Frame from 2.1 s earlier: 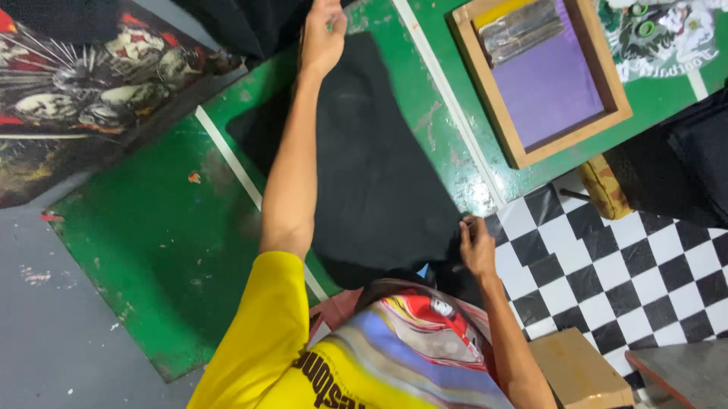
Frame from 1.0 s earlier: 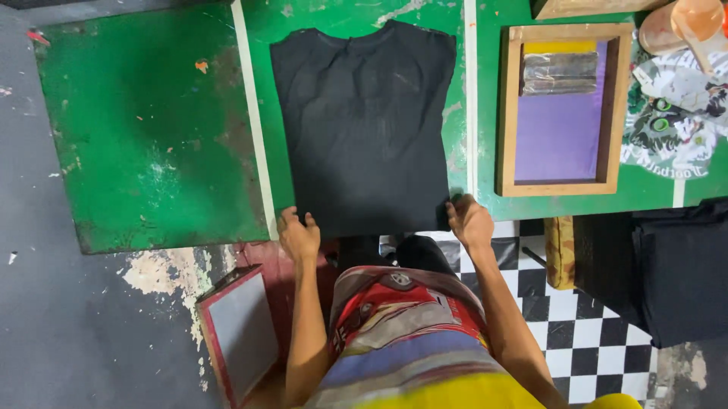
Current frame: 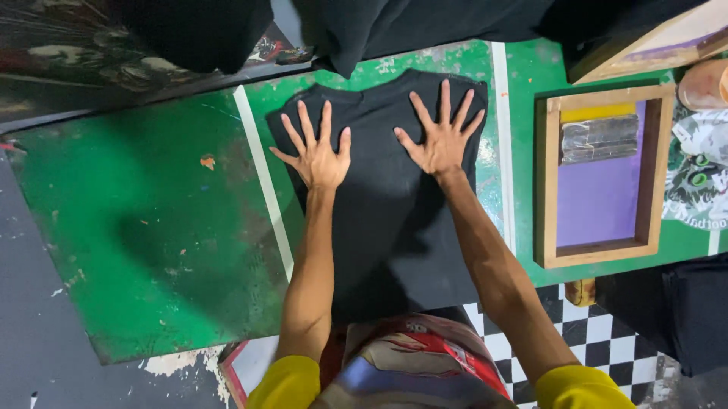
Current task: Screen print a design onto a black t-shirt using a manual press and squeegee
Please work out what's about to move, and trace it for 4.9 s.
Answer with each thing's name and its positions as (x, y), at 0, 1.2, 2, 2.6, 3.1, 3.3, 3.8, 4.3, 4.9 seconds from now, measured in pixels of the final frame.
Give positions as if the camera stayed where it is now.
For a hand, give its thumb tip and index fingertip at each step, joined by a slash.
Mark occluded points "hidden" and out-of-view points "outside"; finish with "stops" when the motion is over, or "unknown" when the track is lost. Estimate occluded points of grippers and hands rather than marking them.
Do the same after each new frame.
small wooden frame with purple screen: (603, 176) (603, 176) (603, 176) (603, 176) (592, 197) (591, 197) (557, 216) (417, 206) (398, 199)
left hand: (346, 133)/(329, 104) (378, 272)/(361, 252) (540, 240)/(541, 232) (569, 198)/(557, 184) (548, 193)/(535, 204) (544, 198)/(528, 195) (512, 221)/(494, 220) (371, 211)/(352, 202) (351, 205)/(338, 198)
right hand: (395, 131)/(411, 93) (456, 264)/(469, 239) (634, 238)/(651, 220) (661, 200)/(672, 186) (638, 206)/(659, 182) (644, 204)/(663, 180) (611, 223)/(625, 201) (470, 213)/(485, 187) (445, 209)/(461, 190)

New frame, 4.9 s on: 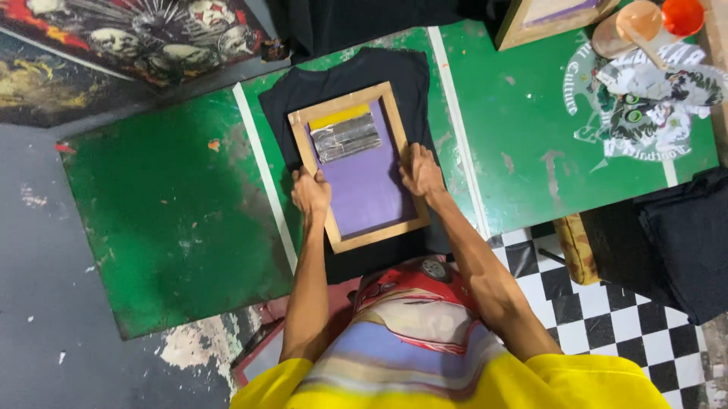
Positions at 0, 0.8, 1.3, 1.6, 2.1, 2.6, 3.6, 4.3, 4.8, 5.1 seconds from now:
metal squeegee with yellow blade: (345, 134) (345, 135) (342, 141) (344, 144) (366, 228) (342, 134) (345, 141) (365, 213) (341, 140) (363, 220)
left hand: (318, 174)/(308, 172) (345, 174)/(337, 130) (340, 144)/(343, 121) (344, 147)/(343, 125) (370, 233)/(365, 210) (344, 141)/(341, 121) (350, 151)/(346, 127) (381, 229)/(368, 203) (345, 153)/(342, 129) (366, 228)/(366, 200)
right hand: (400, 172)/(411, 155) (399, 161)/(401, 142) stops

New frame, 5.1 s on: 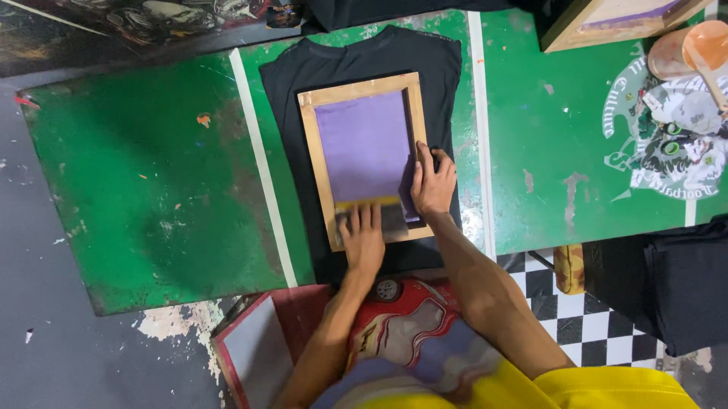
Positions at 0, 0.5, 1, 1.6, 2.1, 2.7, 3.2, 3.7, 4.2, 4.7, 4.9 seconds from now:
small wooden frame with purple screen: (365, 161) (365, 161) (365, 161) (365, 161) (365, 161) (360, 161) (365, 182) (368, 190) (368, 182) (366, 169) (362, 163)
metal squeegee with yellow blade: (371, 220) (357, 131) (372, 222) (362, 126) stops
left hand: (373, 229)/(376, 201) (361, 145)/(360, 117) (376, 232)/(376, 204) (362, 142)/(367, 113) (357, 195)/(356, 155) (355, 234)/(355, 216) (354, 245)/(350, 227) (355, 249)/(357, 229) (357, 245)/(360, 226) (360, 244)/(360, 227) (359, 210)/(357, 189)
right hand: (418, 164)/(419, 144) (418, 164)/(419, 143) (418, 163)/(419, 142) (417, 166)/(418, 145) (411, 173)/(417, 150) (411, 231)/(412, 217) (420, 244)/(418, 226) (420, 250)/(421, 229) (418, 242)/(420, 223) (411, 241)/(416, 223) (412, 212)/(425, 191)

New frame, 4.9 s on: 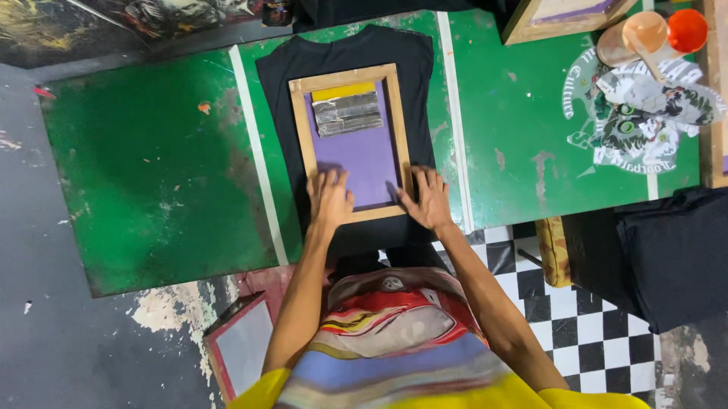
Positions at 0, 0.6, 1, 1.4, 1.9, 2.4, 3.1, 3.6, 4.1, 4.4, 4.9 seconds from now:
metal squeegee with yellow blade: (347, 110) (345, 106) (352, 150) (356, 173) (349, 127) (361, 186) (361, 179) (351, 129) (359, 178) (358, 200) (346, 118)
left hand: (349, 193)/(347, 173) (347, 133)/(351, 94) (354, 164)/(360, 133) (365, 201)/(364, 164) (354, 144)/(357, 117) (371, 213)/(370, 177) (362, 195)/(368, 168) (361, 154)/(362, 121) (362, 193)/(368, 170) (371, 229)/(371, 193) (353, 137)/(358, 112)
right hand: (398, 191)/(411, 172) (398, 155)/(398, 136) (398, 159)/(398, 140) stops

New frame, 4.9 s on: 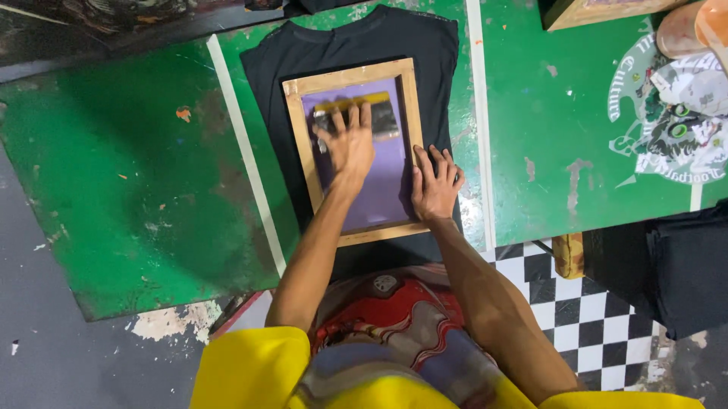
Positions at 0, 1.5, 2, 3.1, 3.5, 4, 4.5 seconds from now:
left hand: (360, 135)/(365, 106) (352, 202)/(354, 157) (346, 234)/(341, 210) (339, 241)/(343, 219) (337, 244)/(343, 222) (342, 244)/(345, 223) (355, 240)/(353, 223)
right hand: (414, 169)/(415, 147) (413, 172)/(413, 151) (408, 228)/(417, 193) (414, 241)/(413, 219) (419, 237)/(418, 213) (420, 234)/(419, 211) (413, 233)/(413, 218)

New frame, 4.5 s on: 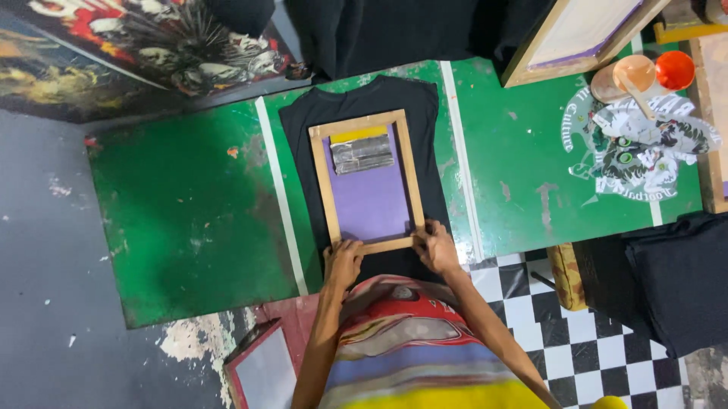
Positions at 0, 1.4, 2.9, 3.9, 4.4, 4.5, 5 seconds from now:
metal squeegee with yellow blade: (362, 150) (367, 148) (374, 208) (378, 219) (365, 132) (367, 141) (379, 217)
left hand: (363, 257)/(361, 242) (363, 171)/(364, 149) (384, 244)/(377, 211) (379, 245)/(379, 222) (362, 157)/(365, 136) (363, 165)/(366, 145) (378, 247)/(378, 219)
right hand: (413, 247)/(413, 235) (414, 189)/(413, 179) stops

